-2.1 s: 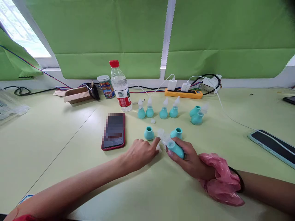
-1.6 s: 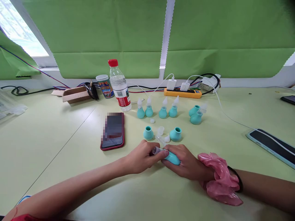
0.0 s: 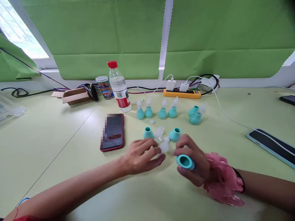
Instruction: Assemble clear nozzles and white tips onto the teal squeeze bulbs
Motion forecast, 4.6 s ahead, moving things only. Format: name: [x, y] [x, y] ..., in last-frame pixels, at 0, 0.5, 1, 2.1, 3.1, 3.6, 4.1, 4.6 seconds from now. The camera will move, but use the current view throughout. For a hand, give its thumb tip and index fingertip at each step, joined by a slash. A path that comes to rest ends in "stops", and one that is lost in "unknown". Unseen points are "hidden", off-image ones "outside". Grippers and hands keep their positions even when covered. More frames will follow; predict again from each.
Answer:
teal squeeze bulb: [186, 162] [188, 122] [186, 128] stops
teal squeeze bulb: [195, 118] hidden hidden [171, 179] [155, 168] [158, 172] [159, 172] [159, 174]
clear nozzle: [200, 112] hidden hidden [188, 181] [157, 147] [158, 149] stops
white pointed tip: [203, 108] hidden hidden [203, 182] hidden hidden hidden hidden
left hand: [162, 153]/[158, 152] [165, 161]/[167, 157] [163, 161]/[168, 158] [178, 197]/[175, 161] [158, 149]/[161, 156] [161, 150]/[160, 150] [161, 152]/[160, 151] [164, 153]/[158, 153]
right hand: [178, 165]/[174, 156] [182, 122]/[186, 121] [184, 119]/[183, 115] [196, 197]/[198, 185] [168, 148]/[168, 148] [166, 154]/[163, 154] stops

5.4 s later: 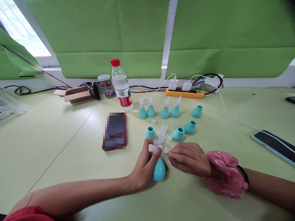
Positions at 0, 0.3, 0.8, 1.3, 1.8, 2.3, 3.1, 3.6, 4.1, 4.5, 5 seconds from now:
teal squeeze bulb: [159, 171] [161, 172] [162, 175] [161, 174] [161, 172] [156, 162] [167, 182] [169, 184] [165, 176] [158, 155] [156, 152]
clear nozzle: [157, 146] [161, 148] [163, 151] [163, 150] [163, 149] [161, 145] [183, 181] [181, 174] [184, 171] [182, 150] [181, 120]
left hand: [162, 148]/[157, 149] [164, 151]/[161, 151] [167, 154]/[162, 152] [165, 153]/[162, 153] [163, 151]/[161, 150] [167, 156]/[163, 160] [175, 189]/[168, 192] [179, 191]/[176, 191] [176, 182]/[174, 171] [163, 156]/[166, 154] [158, 161]/[168, 157]
right hand: [170, 156]/[170, 159] [170, 151]/[169, 152] [170, 155]/[170, 156] [170, 155]/[170, 154] [171, 153]/[172, 156] [170, 143]/[168, 142] [174, 181]/[186, 187] [171, 176]/[187, 182] [178, 163]/[194, 171] [179, 145]/[194, 155] [177, 121]/[181, 120]

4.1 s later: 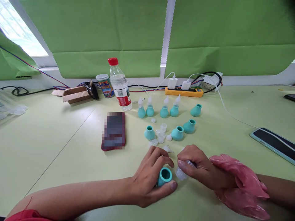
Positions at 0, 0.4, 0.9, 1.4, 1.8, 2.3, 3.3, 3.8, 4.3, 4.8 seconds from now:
teal squeeze bulb: [165, 177] [157, 155] [155, 152] [159, 148] [161, 148] [162, 147] [160, 146] [162, 143] stops
teal squeeze bulb: [174, 111] [174, 111] [174, 111] [174, 111] [174, 111] [174, 111] [196, 112] [183, 164] [184, 155] [178, 166]
clear nozzle: [183, 171] [181, 150] [181, 119] [167, 122] stops
clear nozzle: [177, 104] [177, 104] [177, 104] [177, 104] [177, 104] [177, 104] [200, 97] [168, 159] [169, 149] [161, 163]
white pointed tip: [178, 99] [178, 99] [178, 99] [178, 99] [178, 99] [178, 99] [204, 88] [158, 155] [161, 144] hidden
left hand: [175, 182]/[173, 171] [162, 156]/[166, 154] [158, 161]/[167, 157] [161, 155]/[168, 155] [161, 154]/[167, 154] [161, 154]/[172, 150] [159, 149]/[164, 139] [163, 159]/[164, 154] [166, 148]/[165, 141] [152, 133]/[162, 129]
right hand: [177, 163]/[194, 170] [178, 144]/[193, 154] [177, 121]/[180, 119] [187, 109]/[190, 98] [186, 110]/[189, 94] [182, 118]/[175, 108] [187, 118]/[190, 99] [175, 166]/[169, 156] [171, 154]/[172, 147] [169, 169]/[167, 163]

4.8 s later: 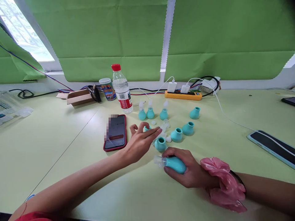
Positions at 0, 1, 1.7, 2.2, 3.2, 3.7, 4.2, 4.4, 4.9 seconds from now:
teal squeeze bulb: [176, 165] [177, 158] [177, 156] [176, 156] [174, 157] [176, 157] [176, 164] [177, 170] [176, 168]
clear nozzle: [160, 161] [167, 145] [168, 146] [167, 145] [167, 143] [169, 145] [162, 160] [160, 166] [161, 168]
left hand: [152, 134]/[161, 130] [159, 149]/[161, 150] [167, 149]/[166, 152] [163, 148]/[164, 152] [162, 149]/[163, 152] [152, 134]/[152, 135] [166, 160]/[161, 158] [171, 165]/[158, 174] [168, 155]/[155, 171]
right hand: [167, 168]/[165, 161] [173, 150]/[170, 144] [171, 155]/[170, 145] [170, 156]/[169, 148] [171, 158]/[169, 152] [173, 158]/[174, 152] [166, 168]/[166, 160] [166, 175]/[167, 169] [167, 178]/[169, 169]

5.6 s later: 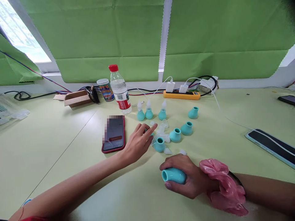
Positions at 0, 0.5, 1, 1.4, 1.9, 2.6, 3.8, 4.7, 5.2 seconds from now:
teal squeeze bulb: [159, 145] [159, 144] [157, 139] stops
teal squeeze bulb: [174, 176] [178, 146] [184, 116] [181, 118] stops
teal squeeze bulb: [162, 115] [162, 115] [162, 115] [162, 115] [162, 115] [188, 133] [180, 159] [174, 164] [173, 164]
clear nozzle: [164, 107] [164, 107] [164, 107] [164, 107] [164, 107] [183, 116] [169, 147] stops
white pointed tip: [164, 103] [164, 103] [164, 103] [164, 103] [169, 104] [181, 106] [160, 149] hidden hidden
left hand: [151, 135]/[157, 125] [162, 151]/[163, 136] [157, 144]/[159, 132] [157, 146]/[162, 130] [154, 148]/[162, 131] [152, 147]/[156, 136] [158, 152]/[163, 144] [164, 151]/[166, 151] [165, 153]/[165, 155]
right hand: [168, 184]/[163, 173] [174, 151]/[171, 142] [182, 113]/[182, 110] [188, 107]/[187, 101] [163, 116]/[158, 105] [186, 138]/[179, 127] [172, 158]/[173, 145] [171, 154]/[167, 145] [168, 157]/[168, 147]

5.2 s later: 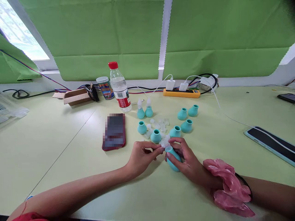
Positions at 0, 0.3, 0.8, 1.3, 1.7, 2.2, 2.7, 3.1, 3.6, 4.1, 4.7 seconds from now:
teal squeeze bulb: [174, 160] [174, 161] [180, 158] [183, 180] [177, 169] [176, 163] [173, 161] [173, 169] [174, 169] [175, 166] [177, 160]
clear nozzle: [167, 145] [168, 146] [175, 141] [167, 176] [162, 162] [171, 160] [170, 148] [161, 165] [161, 168] [158, 148] [163, 147]
left hand: [165, 149]/[166, 151] [165, 150]/[165, 153] [160, 149]/[160, 152] [157, 150]/[160, 152] [157, 149]/[162, 149] [161, 168]/[162, 166] [161, 162]/[166, 156] [171, 171]/[157, 172] [169, 170]/[156, 173] [158, 151]/[156, 145] [162, 158]/[161, 156]
right hand: [168, 153]/[168, 144] [169, 155]/[169, 145] [179, 150]/[179, 143] [179, 185]/[167, 170] [170, 171]/[162, 163] [173, 166]/[170, 161] [171, 160]/[168, 154] [165, 174]/[165, 170] [167, 169]/[173, 174] [166, 168]/[171, 170] [171, 163]/[168, 157]

